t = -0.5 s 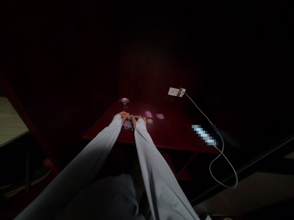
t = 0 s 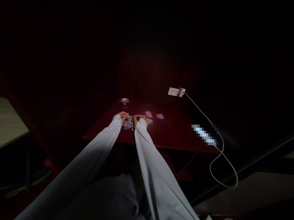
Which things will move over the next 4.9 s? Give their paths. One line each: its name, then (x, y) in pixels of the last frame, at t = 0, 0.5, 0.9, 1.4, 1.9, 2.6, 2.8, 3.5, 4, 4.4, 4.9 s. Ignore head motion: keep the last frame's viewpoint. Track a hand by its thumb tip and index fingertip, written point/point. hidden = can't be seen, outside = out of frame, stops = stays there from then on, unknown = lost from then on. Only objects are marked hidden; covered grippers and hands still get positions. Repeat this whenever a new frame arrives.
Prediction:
small yellow hair tie: hidden (132, 116) (144, 114) hidden hidden hidden hidden hidden hidden hidden hidden
small yellow hair tie: hidden hidden hidden hidden (135, 117) (150, 116) hidden hidden hidden hidden hidden
left hand: (131, 112)/(127, 116) (131, 113)/(128, 116) (131, 113)/(128, 116) (133, 114)/(130, 117) (136, 115)/(132, 118) stops
right hand: (134, 116)/(133, 118) (132, 115)/(132, 118) (146, 114)/(144, 116) (156, 116)/(153, 118) (136, 117)/(135, 119) (150, 116)/(149, 117) (153, 117)/(153, 118) (133, 119)/(135, 120) (134, 119)/(134, 120) stops

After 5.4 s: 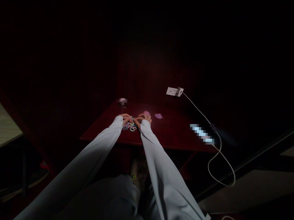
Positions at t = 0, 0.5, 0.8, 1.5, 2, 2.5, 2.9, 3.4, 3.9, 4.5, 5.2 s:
small pale hair tie: (132, 118) (132, 118) (133, 118) (151, 119) hidden hidden hidden hidden hidden hidden hidden
small pale hair tie: hidden hidden hidden hidden (133, 118) (142, 115) (151, 119) hidden hidden hidden hidden
small pale hair tie: hidden hidden hidden hidden hidden hidden hidden (135, 119) (134, 119) (134, 120) (152, 117)
right hand: (134, 120)/(134, 121) (134, 119)/(134, 120) (134, 118)/(134, 120) (153, 118)/(152, 119) (133, 120)/(133, 119) (143, 115)/(143, 116) (151, 118)/(151, 119) (136, 120)/(136, 118) (135, 121)/(135, 120) (135, 122)/(135, 120) (153, 116)/(151, 118)

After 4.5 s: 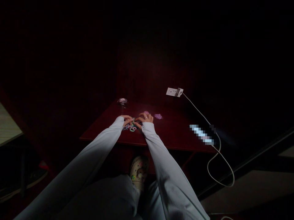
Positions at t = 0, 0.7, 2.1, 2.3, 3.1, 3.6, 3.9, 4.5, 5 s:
small pale hair tie: (134, 120) (152, 117) hidden hidden hidden hidden hidden hidden hidden
left hand: (135, 119)/(132, 121) (134, 115)/(130, 120) (126, 119)/(126, 120) (129, 122)/(127, 123) (129, 117)/(128, 118) (130, 115)/(128, 116) (125, 114)/(124, 115) (129, 121)/(127, 122) (126, 120)/(126, 121)
right hand: (135, 122)/(135, 120) (152, 117)/(151, 119) (139, 121)/(138, 119) (139, 120)/(138, 119) stops

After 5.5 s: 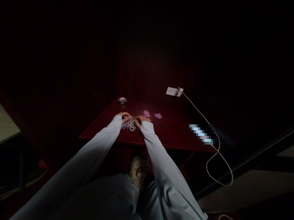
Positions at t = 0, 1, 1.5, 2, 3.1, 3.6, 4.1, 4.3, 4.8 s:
small yellow hair tie: (133, 117) (144, 116) hidden hidden hidden hidden hidden hidden hidden
small yellow hair tie: hidden hidden hidden hidden hidden (134, 121) (147, 117) (151, 118) (148, 119)
right hand: (135, 120)/(134, 119) (144, 116)/(143, 116) (149, 119)/(149, 118) (137, 122)/(134, 120) (135, 122)/(133, 122) (133, 122)/(134, 122) (146, 117)/(146, 117) (150, 118)/(150, 119) (149, 119)/(148, 118)

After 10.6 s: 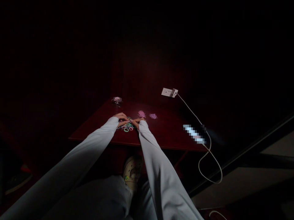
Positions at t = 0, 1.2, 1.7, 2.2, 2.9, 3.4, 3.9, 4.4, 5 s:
small yellow hair tie: hidden hidden hidden hidden hidden (126, 120) (133, 118) (145, 121) hidden
left hand: (129, 121)/(128, 121) (122, 118)/(123, 118) (123, 123)/(123, 124) (125, 121)/(123, 124) (125, 119)/(123, 122) (127, 119)/(124, 121) (126, 118)/(125, 120) (126, 125)/(128, 124) (127, 125)/(128, 125)
right hand: (129, 120)/(130, 122) (128, 124)/(127, 121) (129, 125)/(128, 125) (127, 127)/(126, 126) (127, 126)/(126, 127) (126, 123)/(126, 123) (133, 119)/(132, 120) (144, 121)/(144, 123) (134, 121)/(136, 127)

